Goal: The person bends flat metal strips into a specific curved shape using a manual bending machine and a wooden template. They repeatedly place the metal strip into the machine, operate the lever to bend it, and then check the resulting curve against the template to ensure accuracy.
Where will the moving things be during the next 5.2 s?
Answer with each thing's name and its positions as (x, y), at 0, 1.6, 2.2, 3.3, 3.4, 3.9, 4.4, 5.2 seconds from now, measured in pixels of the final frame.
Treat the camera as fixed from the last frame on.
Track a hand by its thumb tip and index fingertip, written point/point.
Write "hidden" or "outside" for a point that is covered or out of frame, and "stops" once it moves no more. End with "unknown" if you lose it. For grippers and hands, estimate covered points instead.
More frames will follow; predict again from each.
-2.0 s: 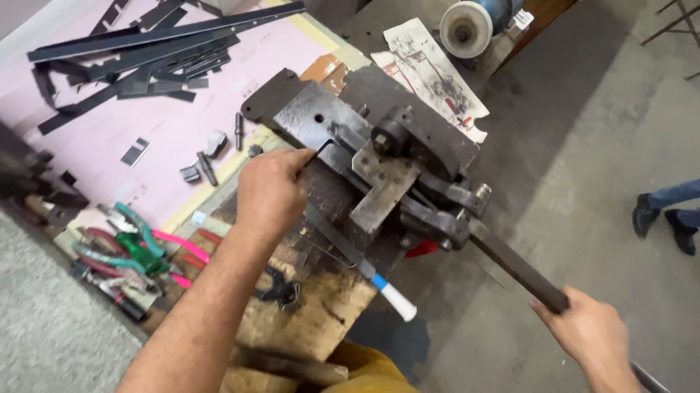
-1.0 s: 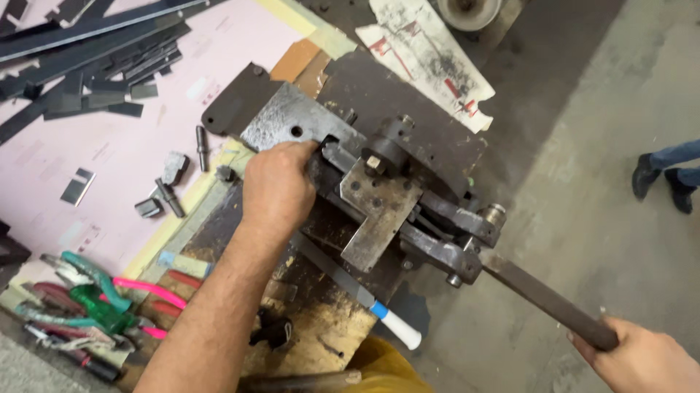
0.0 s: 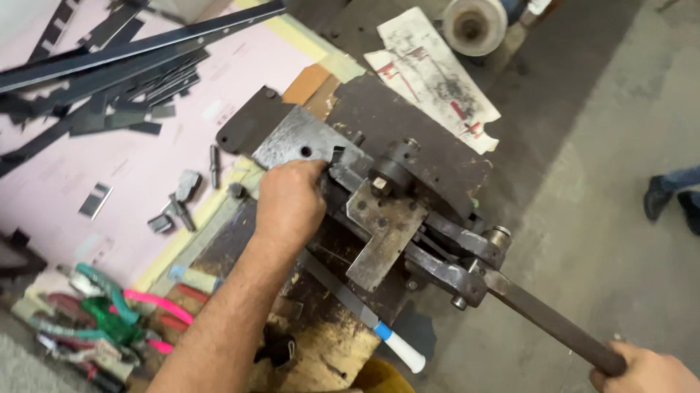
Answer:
bent dark metal strip: (332, 158) hidden outside outside outside outside outside outside
long steel lever handle of the bending machine: (556, 323) hidden hidden hidden hidden hidden hidden outside
right hand: (585, 358)/(588, 349) outside outside outside outside outside outside outside

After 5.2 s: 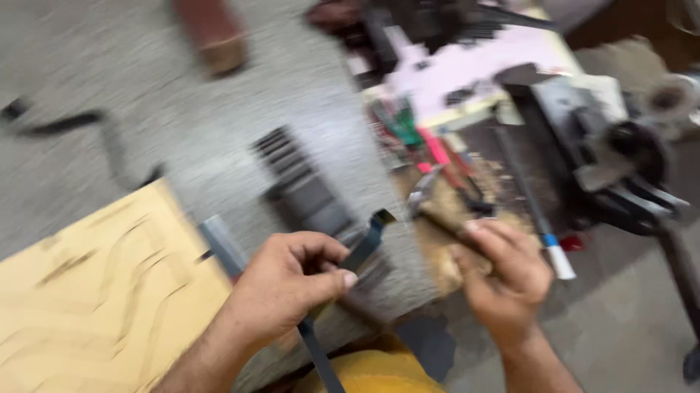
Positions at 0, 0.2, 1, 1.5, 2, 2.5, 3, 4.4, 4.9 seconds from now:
bent dark metal strip: (310, 322) (406, 271) (512, 130) (519, 131) (519, 132) (522, 130) (520, 133) outside outside
long steel lever handle of the bending machine: (680, 278) (680, 278) (629, 313) (622, 318) (617, 316) (620, 309) (619, 308) hidden hidden
left hand: (351, 281)/(350, 266) (436, 226)/(433, 211) (505, 135)/(503, 134) (512, 136)/(514, 133) (509, 139)/(516, 135) (510, 139)/(519, 134) (506, 141)/(516, 138) (354, 342)/(373, 337) outside/(159, 380)
right hand: (461, 252)/(473, 235) (588, 277)/(624, 256) (652, 364)/(669, 367) (627, 359)/(639, 369) (634, 369)/(638, 369) (634, 365)/(638, 366) (634, 362)/(638, 362) (446, 311)/(441, 300) (217, 303)/(203, 282)

